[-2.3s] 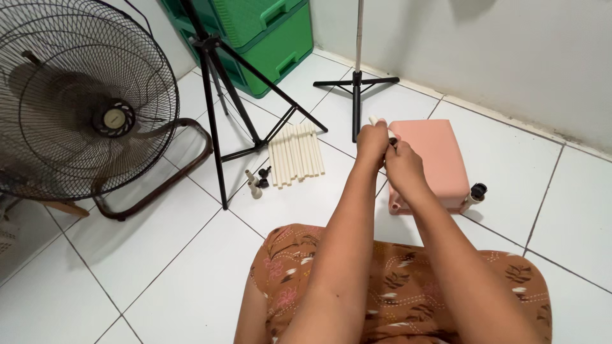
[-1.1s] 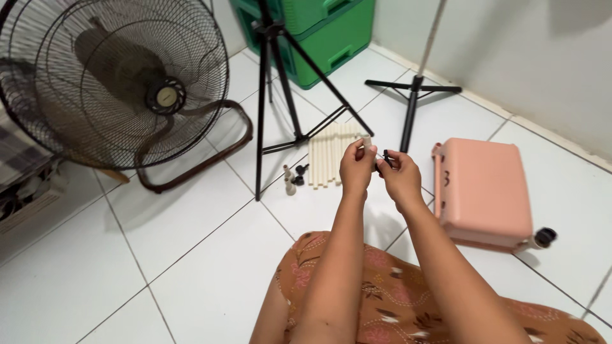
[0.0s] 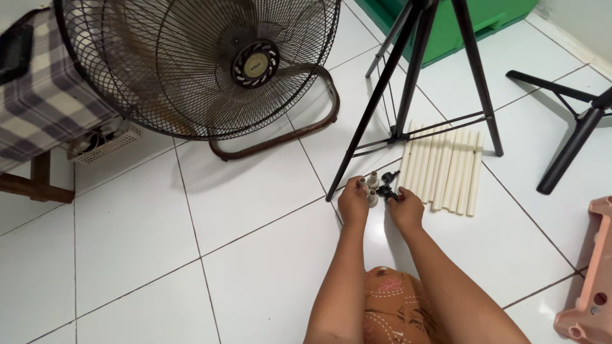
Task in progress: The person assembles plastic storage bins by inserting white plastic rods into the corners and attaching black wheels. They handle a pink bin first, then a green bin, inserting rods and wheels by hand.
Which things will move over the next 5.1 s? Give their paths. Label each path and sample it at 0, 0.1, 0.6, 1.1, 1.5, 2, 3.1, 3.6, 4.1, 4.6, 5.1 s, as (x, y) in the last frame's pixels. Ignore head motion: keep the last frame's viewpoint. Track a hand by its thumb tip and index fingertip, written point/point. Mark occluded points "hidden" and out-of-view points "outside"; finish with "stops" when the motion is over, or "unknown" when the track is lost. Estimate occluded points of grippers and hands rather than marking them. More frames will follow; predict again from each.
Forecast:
pink plastic bin: (593, 282) (593, 282) (593, 282) (593, 282) (593, 282) outside (602, 260) (606, 260) (607, 261) outside outside
left hand: (364, 187)/(361, 177) (362, 188)/(361, 177) (392, 197)/(390, 183) (556, 271)/(561, 255) outside outside (578, 303)/outside (575, 304)/outside (573, 303)/outside outside outside
right hand: (389, 200)/(400, 189) (388, 200)/(399, 188) (414, 202)/(422, 189) (589, 280)/(605, 262) outside outside outside outside (607, 343)/outside outside outside

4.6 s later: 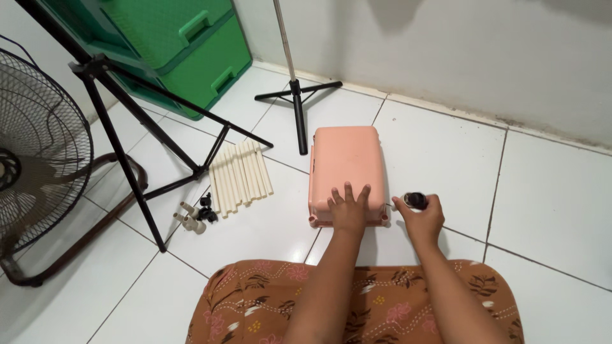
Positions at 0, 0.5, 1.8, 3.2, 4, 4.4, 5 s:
black caster wheel: (417, 200) (385, 174) (363, 197) (348, 202) (347, 200) (347, 204) (355, 196)
white plastic wheel socket: (405, 202) (378, 189) (387, 212) (378, 216) (377, 215) (369, 223) (381, 213)
left hand: (380, 222)/(366, 186) (361, 183)/(368, 181) (375, 197)/(373, 188) (360, 194)/(361, 193) (360, 196)/(356, 186) (359, 206)/(360, 181) (367, 202)/(357, 183)
right hand: (393, 197)/(413, 200) (370, 191)/(377, 184) (372, 209)/(381, 209) (360, 217)/(365, 202) (360, 226)/(370, 201) (374, 220)/(362, 215) (366, 225)/(379, 205)

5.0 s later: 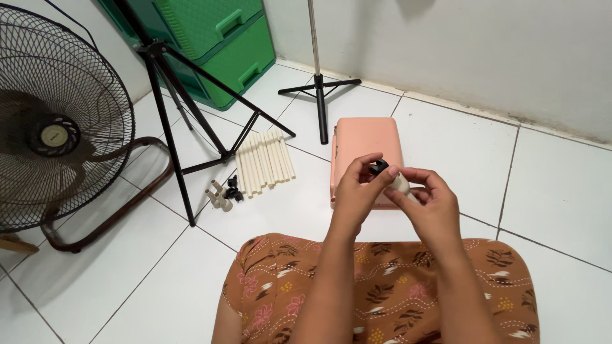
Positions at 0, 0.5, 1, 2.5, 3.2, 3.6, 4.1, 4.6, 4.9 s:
black caster wheel: (379, 168) (370, 177) (346, 178) (312, 177) stops
white plastic wheel socket: (402, 185) (397, 193) (373, 194) (337, 189) stops
left hand: (393, 170)/(381, 157) (391, 169)/(380, 176) (361, 175)/(361, 181) (324, 173)/(327, 180) (325, 171)/(330, 179) (323, 171)/(326, 180) (339, 168)/(332, 186) (332, 176)/(331, 184) (328, 176)/(325, 188)
right hand: (390, 191)/(402, 175) (383, 195)/(393, 179) (362, 198)/(367, 180) (328, 190)/(329, 176) (327, 193)/(331, 174) (327, 192)/(329, 174) (335, 194)/(336, 176) (332, 188)/(332, 188) (328, 184)/(333, 201)

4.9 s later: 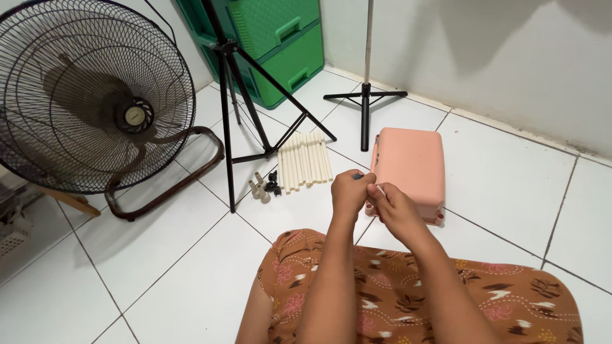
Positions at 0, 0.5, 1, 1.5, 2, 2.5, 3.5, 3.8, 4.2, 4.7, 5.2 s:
pink plastic bin: (408, 171) (408, 171) (408, 171) (408, 171) (408, 171) (408, 171) (408, 171) (408, 171) (408, 171) (407, 168) (439, 165)
black caster wheel: (358, 177) (297, 163) (313, 168) (295, 170) (271, 173) (275, 194) (282, 208) stops
white plastic wheel socket: (380, 191) (415, 206) (391, 181) (354, 171) (310, 168) (292, 175) (253, 197) (250, 202) stops
left hand: (370, 179)/(365, 190) (312, 156)/(311, 163) (325, 165)/(323, 174) (298, 155)/(302, 173) (277, 178)/(273, 175) (279, 197)/(274, 195) (262, 200)/(251, 189) (262, 210)/(247, 204) (303, 183)/(299, 173) (371, 189)/(365, 191) (388, 163)/(385, 165)
right hand: (370, 185)/(372, 203) (390, 200)/(402, 209) (371, 172)/(380, 187) (338, 167)/(347, 181) (313, 174)/(311, 172) (297, 183)/(303, 177) (266, 187)/(267, 178) (278, 189)/(275, 184) (338, 175)/(335, 167) (428, 193)/(448, 189) (454, 174)/(490, 163)

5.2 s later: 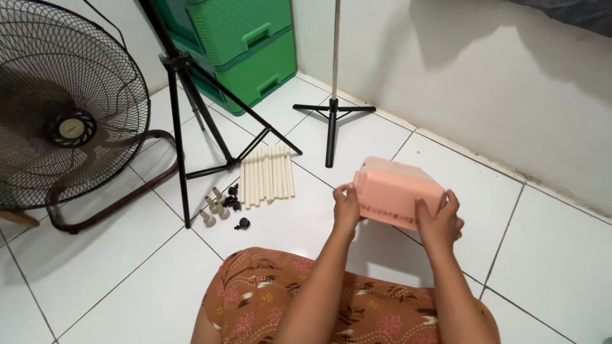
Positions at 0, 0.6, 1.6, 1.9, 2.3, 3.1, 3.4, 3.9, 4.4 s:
pink plastic bin: (399, 194) (407, 198) (408, 190) (407, 191) (407, 190) (408, 190) (409, 190) (409, 191) (407, 182)
left hand: (351, 187)/(349, 187) (360, 170)/(355, 175) (410, 162)/(398, 151) (406, 162)/(397, 151) (403, 162)/(397, 151) (403, 163)/(398, 151) (403, 162)/(398, 152) (418, 167)/(399, 152) (394, 156)/(404, 146)
right hand: (413, 202)/(448, 193) (420, 217)/(438, 179) (441, 190)/(441, 160) (439, 190)/(440, 161) (437, 190)/(440, 160) (431, 189)/(440, 159) (424, 183)/(441, 159) (424, 183)/(441, 159) (423, 179)/(451, 148)

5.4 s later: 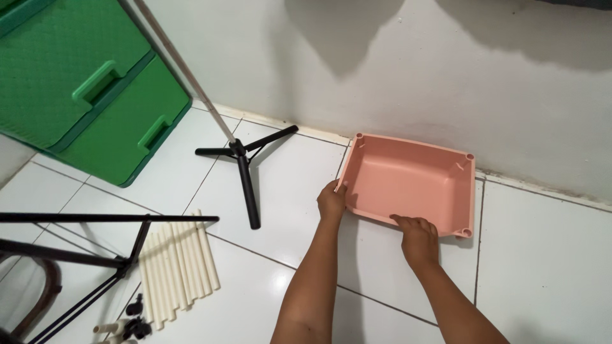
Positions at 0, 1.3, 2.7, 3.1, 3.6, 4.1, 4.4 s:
pink plastic bin: (408, 184) (406, 244) stops
light green plastic bin: hidden outside outside (536, 243) (323, 258) (316, 302) (310, 299)
left hand: (345, 182)/(340, 181) outside (581, 343)/outside (471, 298)/(497, 299) (308, 298)/(326, 290) (303, 272)/(310, 266) (290, 281)/(274, 257)
right hand: (411, 232)/(395, 217) outside outside (533, 332)/(522, 318) (351, 299)/(342, 289) (334, 268)/(332, 262) (329, 255)/(327, 248)

